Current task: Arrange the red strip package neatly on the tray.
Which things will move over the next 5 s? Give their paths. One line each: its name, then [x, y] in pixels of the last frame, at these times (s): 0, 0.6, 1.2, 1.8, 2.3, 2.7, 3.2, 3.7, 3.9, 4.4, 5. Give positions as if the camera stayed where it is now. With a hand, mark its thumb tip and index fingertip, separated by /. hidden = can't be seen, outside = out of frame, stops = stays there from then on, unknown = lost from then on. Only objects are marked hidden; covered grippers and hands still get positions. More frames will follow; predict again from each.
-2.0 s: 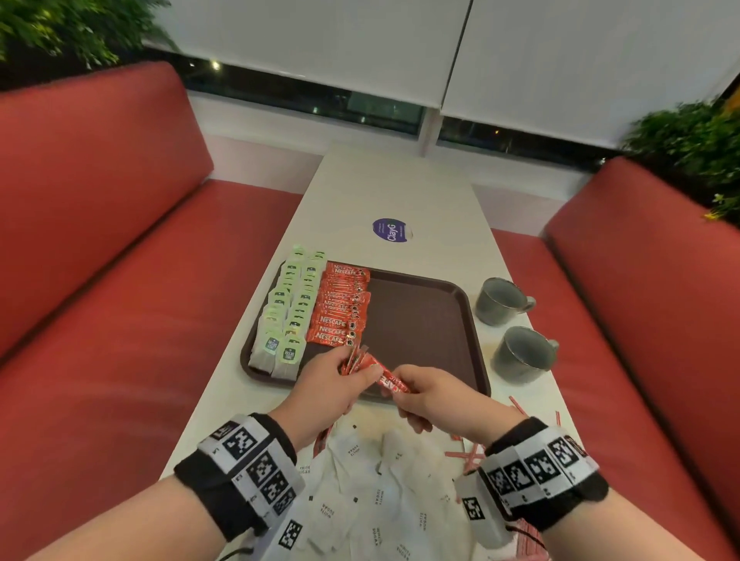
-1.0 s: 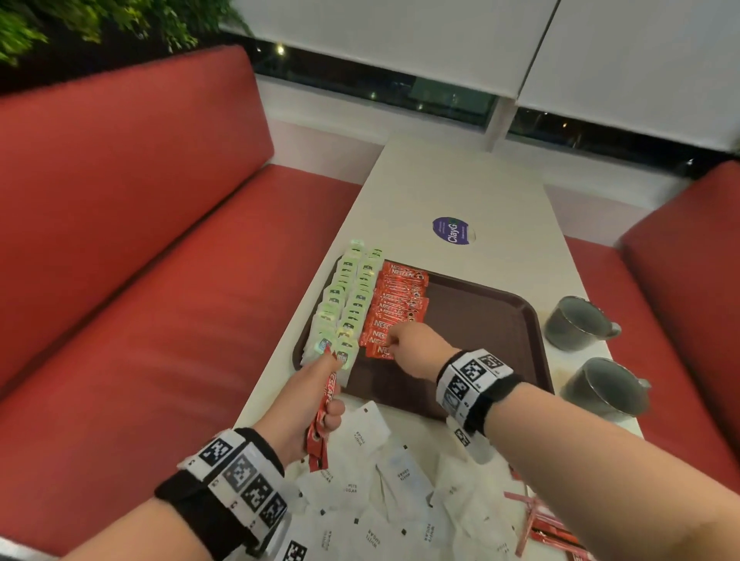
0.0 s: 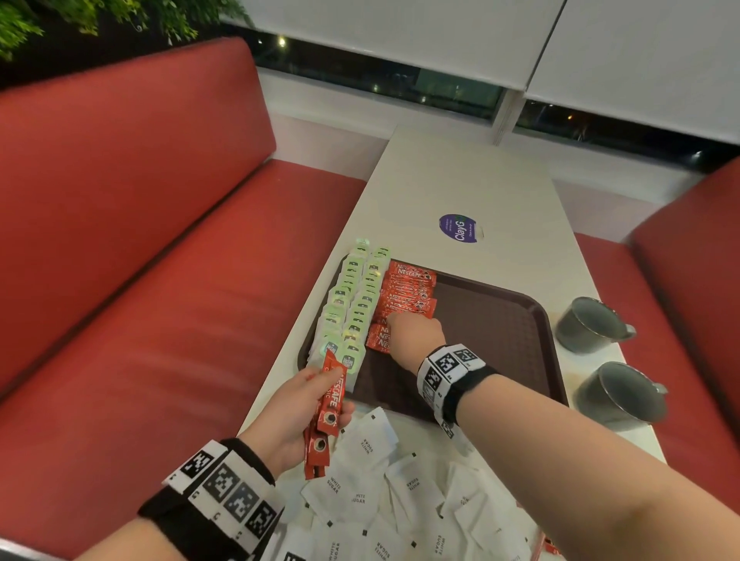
bunch of red Nescafe sachets: [325, 416] [350, 425] [350, 414] [316, 420] [312, 424] [317, 421] [315, 429] [319, 425] [322, 423] [315, 425] [319, 421]
red Nescafe sachet: [378, 344] [397, 352] [397, 352] hidden hidden hidden hidden hidden hidden hidden hidden
red Nescafe sachet: hidden [365, 393] [397, 415] [382, 349] [382, 354] [382, 357] [382, 357] [385, 356] [383, 355] [383, 346] [381, 346]
left hand: [345, 365]/[345, 366] [373, 356]/[377, 361] [375, 374]/[374, 365] [338, 362]/[340, 374] [336, 363]/[336, 378] [342, 363]/[342, 380] [340, 368]/[342, 379] [342, 367]/[345, 380] [345, 366]/[350, 377] [339, 370]/[343, 380] [333, 366]/[347, 378]
right hand: [399, 332]/[390, 330] [363, 383]/[378, 390] [385, 402]/[390, 401] [397, 351]/[396, 354] [392, 346]/[396, 336] [395, 339]/[393, 337] [404, 333]/[399, 339] [400, 346]/[399, 347] [401, 355]/[405, 354] [406, 343]/[401, 342] [400, 341]/[398, 339]

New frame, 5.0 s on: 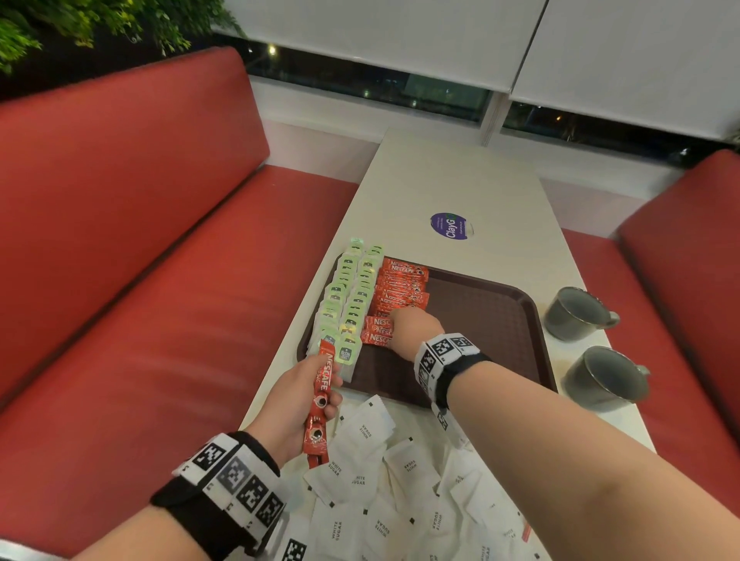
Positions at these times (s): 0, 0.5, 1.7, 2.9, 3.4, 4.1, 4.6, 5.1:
bunch of red Nescafe sachets: [319, 407] [353, 432] [323, 409] [352, 420] [326, 420] [329, 405] hidden hidden
red Nescafe sachet: hidden [370, 378] [376, 346] [387, 340] hidden hidden hidden hidden
red Nescafe sachet: hidden hidden hidden [363, 374] [383, 348] [379, 349] [382, 354] hidden
red Nescafe sachet: hidden hidden hidden hidden hidden hidden [363, 393] [377, 357]
left hand: [331, 356]/[344, 367] [381, 369]/[386, 378] [328, 387]/[336, 363] [360, 358]/[371, 355] [322, 370]/[346, 376] [326, 377]/[341, 362] [351, 367]/[348, 353] [362, 350]/[351, 342]
right hand: [395, 333]/[392, 332] [371, 360]/[383, 361] [391, 344]/[388, 348] [369, 380]/[378, 381] [405, 349]/[402, 350] [404, 336]/[399, 341] [373, 329]/[382, 342] [392, 367]/[392, 357]

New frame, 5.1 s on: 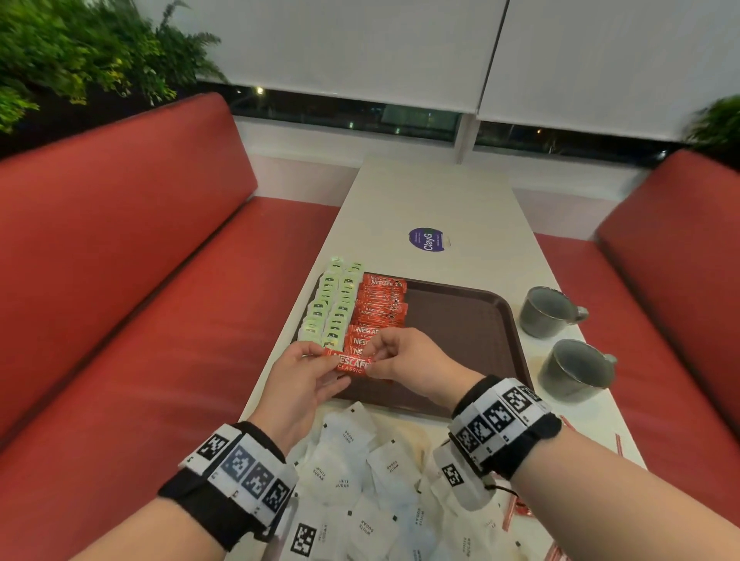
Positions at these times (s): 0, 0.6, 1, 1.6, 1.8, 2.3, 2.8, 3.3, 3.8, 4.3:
red Nescafe sachet: [353, 363] [371, 365] [365, 359] [363, 356] [361, 359] [370, 363] stops
second bunch of red Nescafe sachets: hidden hidden hidden hidden hidden [521, 441] [521, 441] [519, 441] [509, 439] [501, 436]
left hand: [337, 357]/[326, 351] [312, 363]/[310, 359] [300, 367]/[298, 362] [296, 369]/[292, 364] [298, 370]/[298, 366] [364, 394]/[367, 392] [490, 488]/[501, 476] [507, 518]/[517, 496] [479, 503]/[461, 491] [478, 504]/[462, 492]
right hand: [366, 371]/[364, 361] [392, 368]/[394, 366] [384, 358]/[383, 359] [388, 347]/[382, 353] [383, 345]/[383, 349] [560, 415]/[557, 423] [573, 462]/[565, 448] [554, 447]/[535, 433] [542, 455]/[535, 430] [530, 454]/[534, 450]

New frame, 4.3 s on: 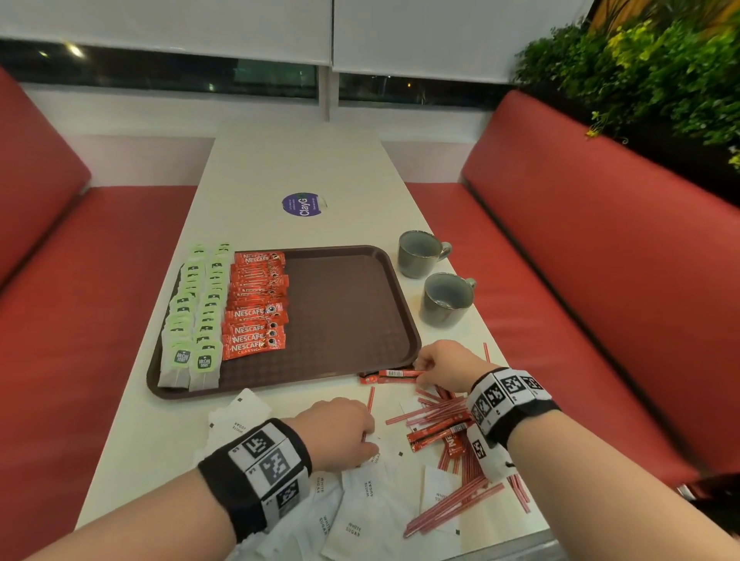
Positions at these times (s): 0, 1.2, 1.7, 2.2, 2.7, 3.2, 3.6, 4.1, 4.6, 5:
second bunch of red Nescafe sachets: [390, 376] [361, 387] [330, 361] [356, 388] [313, 368] [318, 377] [320, 384] [322, 386] [395, 386] [363, 387]
left hand: [374, 444]/[363, 438] [335, 385]/[355, 371] [346, 353]/[342, 372] [375, 401]/[362, 399] [320, 362]/[324, 375] [341, 392]/[328, 392] [341, 399]/[326, 400] [338, 402]/[334, 397] [408, 398]/[394, 401] [363, 403]/[359, 405]
right hand: [417, 383]/[419, 379] [420, 370]/[410, 378] [397, 383]/[398, 380] [367, 394]/[373, 402] [440, 384]/[457, 386] [420, 361]/[418, 346] [442, 375]/[427, 375] [455, 380]/[438, 384] [409, 383]/[405, 376] [451, 426]/[465, 417]

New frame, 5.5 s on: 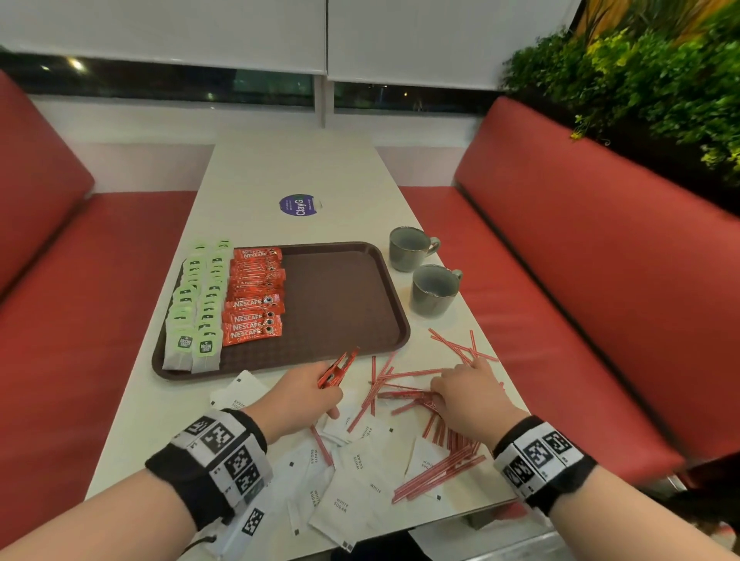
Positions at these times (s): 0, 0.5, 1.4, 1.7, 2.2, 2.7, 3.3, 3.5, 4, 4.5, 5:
second bunch of red Nescafe sachets: [334, 372] [311, 376] [278, 369] [283, 369] [241, 363] [204, 369] [221, 372] [216, 368] [142, 391] [145, 389] [141, 380]
red Nescafe sachet: [407, 396] [407, 398] [419, 377] [386, 354] [285, 352] [265, 370] [250, 329] [234, 315] [238, 339] stops
red Nescafe sachet: hidden hidden hidden hidden hidden hidden hidden hidden [182, 410] [190, 403] [198, 386]
left hand: [334, 390]/[335, 393] [313, 393]/[318, 393] [285, 381]/[290, 387] [309, 377]/[301, 389] [278, 363]/[281, 372] [239, 356]/[232, 365] [245, 357]/[246, 376] [238, 341]/[244, 357] [159, 379]/[147, 383] [162, 376]/[166, 380] [167, 362]/[161, 372]
right hand: [435, 388]/[440, 395] [441, 399]/[432, 398] [440, 358]/[428, 370] [413, 367]/[407, 382] [305, 361]/[298, 378] [294, 400]/[279, 400] [258, 343]/[256, 347] [225, 322]/[222, 327] [257, 335]/[252, 336] [253, 328]/[251, 330] [248, 317]/[245, 321]

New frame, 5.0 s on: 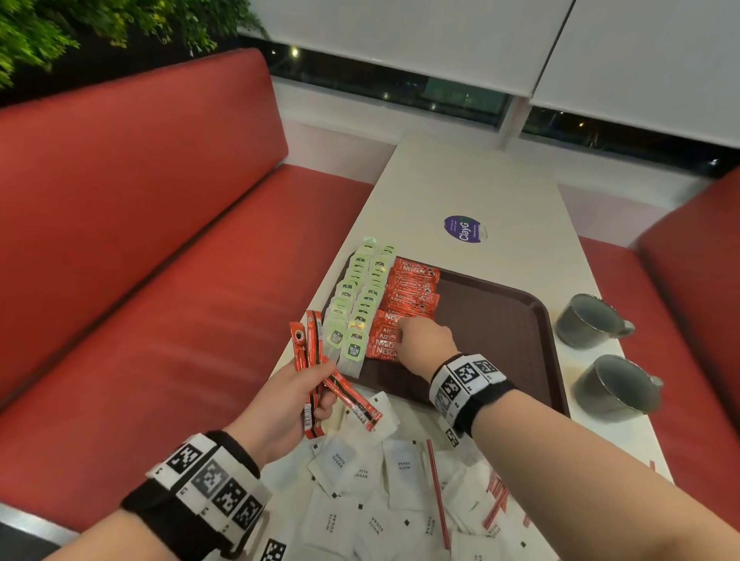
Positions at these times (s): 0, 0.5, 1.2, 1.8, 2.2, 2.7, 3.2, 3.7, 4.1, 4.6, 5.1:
second bunch of red Nescafe sachets: [311, 372] [322, 367] [349, 364] [289, 381] [288, 385] [308, 382] [329, 365] [359, 366] [349, 366] [286, 403] [302, 407]
red Nescafe sachet: [353, 399] [377, 378] [408, 355] [388, 366] [384, 353] [383, 357] [391, 362] [391, 362] hidden hidden hidden
red Nescafe sachet: hidden hidden hidden hidden hidden [329, 369] [383, 382] [416, 378] [365, 343] [390, 368] [386, 359]
left hand: [335, 364]/[328, 372] [354, 349]/[362, 357] [382, 369]/[382, 374] [315, 374]/[316, 385] [313, 389]/[308, 400] [329, 382]/[324, 395] [362, 380]/[361, 371] [384, 385]/[370, 389] [378, 378]/[378, 377] [299, 385]/[294, 387] [320, 386]/[321, 393]
right hand: [402, 337]/[397, 340] [393, 384]/[380, 380] [395, 372]/[390, 370] [413, 367]/[409, 368] [410, 354]/[404, 355] [400, 338]/[399, 346] [405, 384]/[401, 375] [417, 384]/[423, 368] [372, 364]/[374, 358] [414, 364]/[406, 368] [408, 354]/[405, 358]

